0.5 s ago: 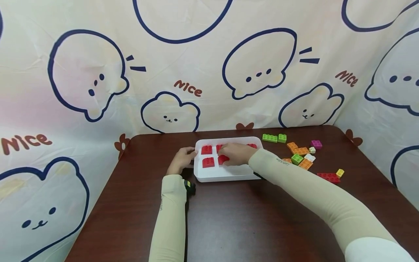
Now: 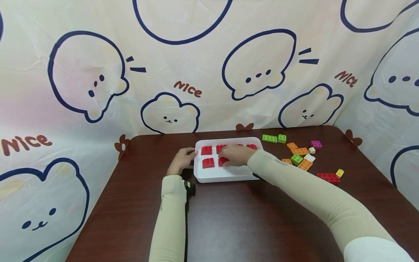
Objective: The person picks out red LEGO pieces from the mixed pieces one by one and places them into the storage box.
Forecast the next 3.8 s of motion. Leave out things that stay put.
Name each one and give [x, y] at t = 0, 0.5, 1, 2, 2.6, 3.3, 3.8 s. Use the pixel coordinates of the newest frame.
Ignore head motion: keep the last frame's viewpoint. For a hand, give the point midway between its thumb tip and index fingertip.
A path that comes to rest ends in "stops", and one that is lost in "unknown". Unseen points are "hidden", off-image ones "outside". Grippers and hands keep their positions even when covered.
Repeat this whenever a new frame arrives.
right hand: [217, 165] [217, 165] [218, 164] [228, 156] [243, 151] [261, 151] [275, 153]

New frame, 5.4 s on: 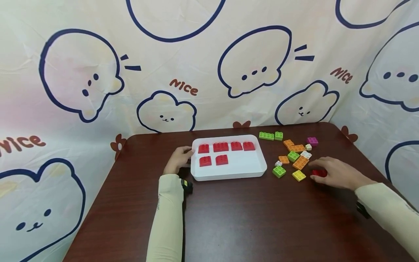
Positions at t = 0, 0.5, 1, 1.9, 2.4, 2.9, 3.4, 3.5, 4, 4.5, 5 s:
long red LEGO brick: [320, 173] [320, 174] [320, 174] [311, 166] [303, 162] [288, 155] [273, 150] [270, 150] [257, 149] [245, 150] [239, 152]
right hand: [305, 173] [307, 176] [309, 176] [302, 167] [295, 162] [279, 157] [265, 153] [262, 152] [249, 152] [238, 153] [232, 155]

